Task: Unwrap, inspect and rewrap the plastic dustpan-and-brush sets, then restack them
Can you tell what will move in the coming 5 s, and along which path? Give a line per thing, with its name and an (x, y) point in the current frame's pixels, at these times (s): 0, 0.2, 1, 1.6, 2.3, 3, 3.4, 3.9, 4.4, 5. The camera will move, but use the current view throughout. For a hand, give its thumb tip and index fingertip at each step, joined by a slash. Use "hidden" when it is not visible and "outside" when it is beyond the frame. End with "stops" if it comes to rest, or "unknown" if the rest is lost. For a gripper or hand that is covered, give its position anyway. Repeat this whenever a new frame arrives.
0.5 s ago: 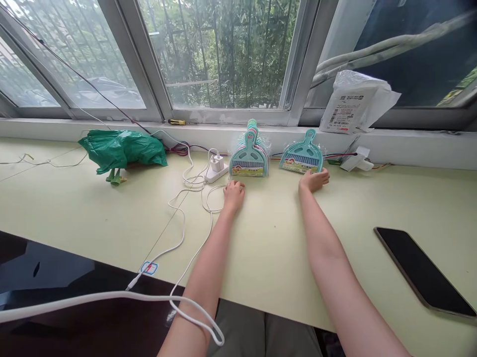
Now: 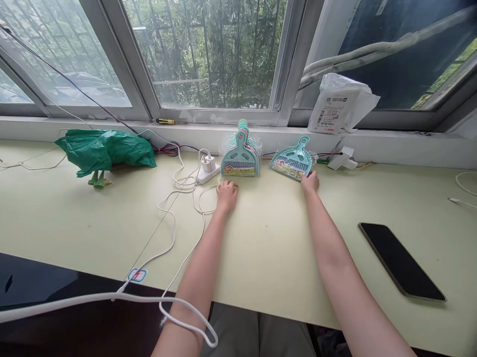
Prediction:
teal plastic dustpan: (291, 162) (288, 167) (274, 196) (285, 190) (292, 194) (293, 191) (291, 193) (289, 193) (281, 198) (281, 206)
small teal brush with blue bristles: (293, 158) (289, 163) (273, 191) (282, 188) (289, 193) (290, 190) (288, 192) (286, 192) (279, 199) (279, 206)
yellow-green paper label: (287, 171) (285, 177) (275, 213) (301, 204) (314, 205) (315, 205) (316, 206) (313, 207) (350, 201) (368, 213)
clear plastic wrapper: (293, 159) (289, 164) (276, 195) (283, 192) (250, 184) (201, 186) (196, 208) (201, 224) stops
left hand: (235, 189)/(238, 188) (235, 187)/(240, 186) (265, 197)/(263, 191) (270, 205)/(273, 195) (240, 187)/(242, 186) (204, 184)/(186, 170) (209, 187)/(196, 172) (267, 188)/(269, 192) (262, 193)/(265, 189) (263, 195)/(267, 193)
right hand: (301, 174)/(306, 173) (298, 181)/(304, 178) (289, 211)/(280, 213) (298, 200)/(298, 197) (305, 200)/(309, 193) (305, 199)/(309, 193) (304, 200)/(308, 194) (301, 200)/(304, 195) (340, 195)/(322, 193) (375, 194)/(349, 196)

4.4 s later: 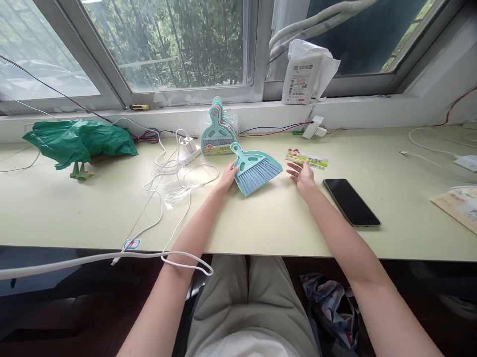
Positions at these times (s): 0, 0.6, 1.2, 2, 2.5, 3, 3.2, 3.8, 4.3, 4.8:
teal plastic dustpan: (256, 169) (257, 176) (258, 179) (253, 180) (244, 178) (245, 181) (245, 181) (249, 182) (263, 184) (276, 187)
small teal brush with blue bristles: (254, 170) (255, 176) (257, 180) (276, 179) (287, 178) (288, 179) (288, 179) (292, 186) (280, 180) (276, 186)
yellow-green paper label: (307, 159) (323, 167) (332, 176) stops
left hand: (239, 167)/(242, 163) (241, 168)/(245, 167) (247, 169)/(250, 170) (244, 169)/(249, 168) (228, 167)/(233, 167) (225, 159)/(227, 158) (224, 162)/(227, 165) (233, 172)/(227, 179) (252, 178)/(243, 187) (250, 181)/(257, 174)
right hand: (308, 160)/(293, 161) (336, 155)/(315, 160) (264, 172)/(264, 174) unknown

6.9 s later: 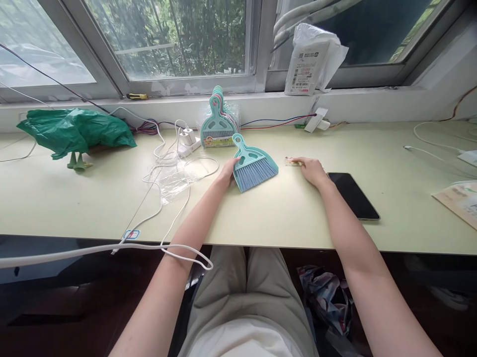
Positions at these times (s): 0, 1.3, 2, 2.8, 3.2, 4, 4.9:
teal plastic dustpan: (253, 167) (257, 165) (254, 157) (258, 155) (261, 155) (261, 156) (269, 154)
small teal brush with blue bristles: (252, 166) (254, 162) (251, 153) (255, 151) (258, 151) (258, 152) (266, 150)
yellow-green paper label: (298, 162) (260, 172) (257, 164) (262, 162) (266, 159) (265, 160) (274, 157)
clear plastic wrapper: (177, 183) (177, 183) (177, 183) (177, 183) (177, 183) (181, 180) (218, 164)
left hand: (242, 157)/(245, 160) (251, 169)/(251, 161) (249, 165)/(246, 154) (251, 164)/(248, 152) (233, 151)/(234, 145) (212, 169)/(208, 149) (225, 166)/(224, 163)
right hand: (303, 165)/(294, 161) (250, 178)/(251, 159) (260, 164)/(269, 144) (261, 163)/(262, 162) (264, 163)/(267, 162) (265, 164)/(266, 162) (272, 162)/(273, 159)

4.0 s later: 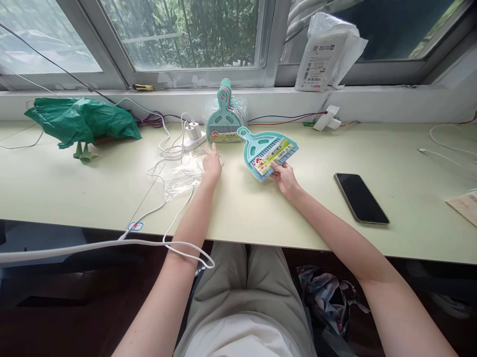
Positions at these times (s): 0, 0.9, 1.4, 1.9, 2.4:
teal plastic dustpan: (268, 153) (276, 151) (255, 163) (257, 163) (267, 150)
small teal brush with blue bristles: (265, 149) (273, 147) (252, 161) (253, 160) (265, 146)
yellow-green paper label: (274, 157) (282, 154) (262, 164) (262, 164) (273, 155)
clear plastic wrapper: (186, 175) (223, 160) (222, 151) (233, 138) (239, 129)
left hand: (217, 165)/(213, 144) (230, 162)/(228, 159) (214, 148)/(216, 148) (242, 151)/(243, 149) (227, 138)/(220, 133)
right hand: (271, 162)/(273, 160) (279, 159)/(279, 156) (262, 168)/(262, 165) (261, 168)/(260, 165) (269, 160)/(271, 159)

